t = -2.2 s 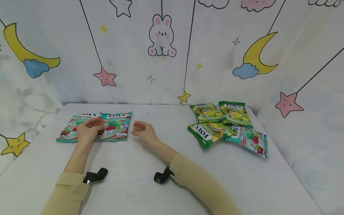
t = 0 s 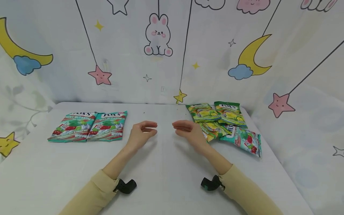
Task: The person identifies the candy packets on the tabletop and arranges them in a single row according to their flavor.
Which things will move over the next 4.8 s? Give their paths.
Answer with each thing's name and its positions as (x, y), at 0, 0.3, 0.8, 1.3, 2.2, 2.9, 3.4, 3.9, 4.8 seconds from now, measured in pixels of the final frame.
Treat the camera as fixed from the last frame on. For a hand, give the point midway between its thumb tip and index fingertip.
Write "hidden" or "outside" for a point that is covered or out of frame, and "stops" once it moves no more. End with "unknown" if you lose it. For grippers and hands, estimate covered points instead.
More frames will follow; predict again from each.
teal Fox's candy packet: (241, 139) (241, 139) (241, 139) (241, 139) (241, 139) (241, 139) (243, 139) (243, 139) (244, 146)
left hand: (157, 128) (172, 132) (194, 138) (219, 139) (239, 147) (244, 149) (242, 148) (241, 147) (237, 142)
right hand: (175, 128) (191, 127) (211, 126) (230, 123) (245, 122) (253, 127) (250, 129) (250, 130) (248, 135)

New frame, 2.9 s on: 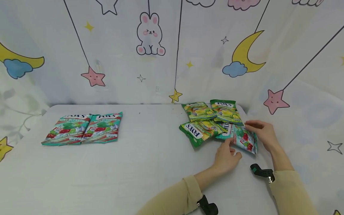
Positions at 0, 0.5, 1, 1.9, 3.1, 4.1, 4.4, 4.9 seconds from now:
teal Fox's candy packet: (238, 137) (237, 137) (238, 137) (238, 143) (242, 146) (242, 144) (239, 141) (230, 139)
left hand: (239, 147) (238, 146) (237, 145) (232, 140) (234, 140) (235, 138) (233, 134) (224, 131)
right hand: (248, 124) (246, 126) (246, 127) (244, 133) (252, 138) (255, 136) (253, 135) (245, 134)

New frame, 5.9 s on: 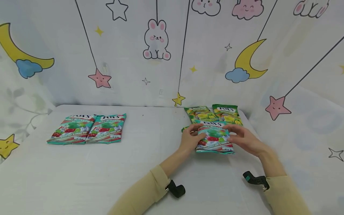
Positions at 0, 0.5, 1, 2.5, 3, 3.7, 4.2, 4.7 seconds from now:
teal Fox's candy packet: (213, 137) (206, 136) (194, 134) (156, 126) (148, 125) (140, 124) (138, 125) (137, 126)
left hand: (206, 130) (198, 129) (186, 126) (147, 120) (138, 119) (130, 118) (128, 120) (127, 121)
right hand: (227, 134) (219, 133) (206, 130) (168, 122) (159, 120) (152, 118) (149, 120) (148, 122)

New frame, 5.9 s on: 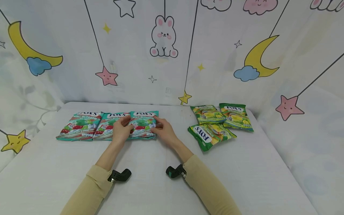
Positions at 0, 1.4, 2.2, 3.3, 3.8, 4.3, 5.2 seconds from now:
left hand: (131, 120) (131, 120) (132, 119) (187, 135) (208, 144) (227, 153) (225, 150)
right hand: (153, 122) (153, 124) (157, 124) (194, 116) (211, 117) (222, 121) (228, 127)

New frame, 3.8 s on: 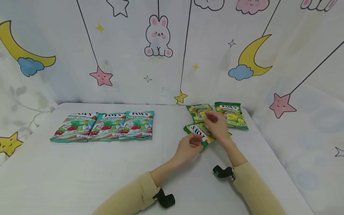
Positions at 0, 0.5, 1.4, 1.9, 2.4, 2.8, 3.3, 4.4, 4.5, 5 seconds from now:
green and yellow Fox's candy packet: (205, 133) (205, 133) (205, 134) (204, 134) (204, 133) (202, 133) (197, 134) (186, 132) (186, 132) (183, 132)
left hand: (204, 143) (222, 151) (221, 148) (216, 147) (207, 146) (200, 143) (192, 139) (177, 128) (176, 128) (172, 127)
right hand: (206, 116) (217, 119) (223, 126) (223, 125) (221, 126) (217, 127) (214, 130) (201, 130) (200, 130) (195, 130)

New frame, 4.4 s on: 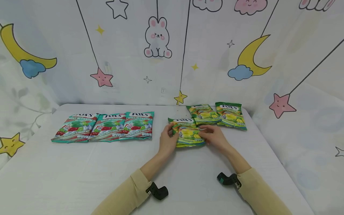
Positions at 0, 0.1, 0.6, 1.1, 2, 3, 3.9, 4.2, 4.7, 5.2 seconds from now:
green and yellow Fox's candy packet: (186, 132) (185, 132) (182, 132) (178, 129) (171, 125) (168, 125) stops
left hand: (177, 128) (176, 128) (171, 128) (168, 124) (160, 120) (156, 122) stops
right hand: (200, 131) (199, 131) (194, 130) (190, 128) (182, 123) (179, 124) stops

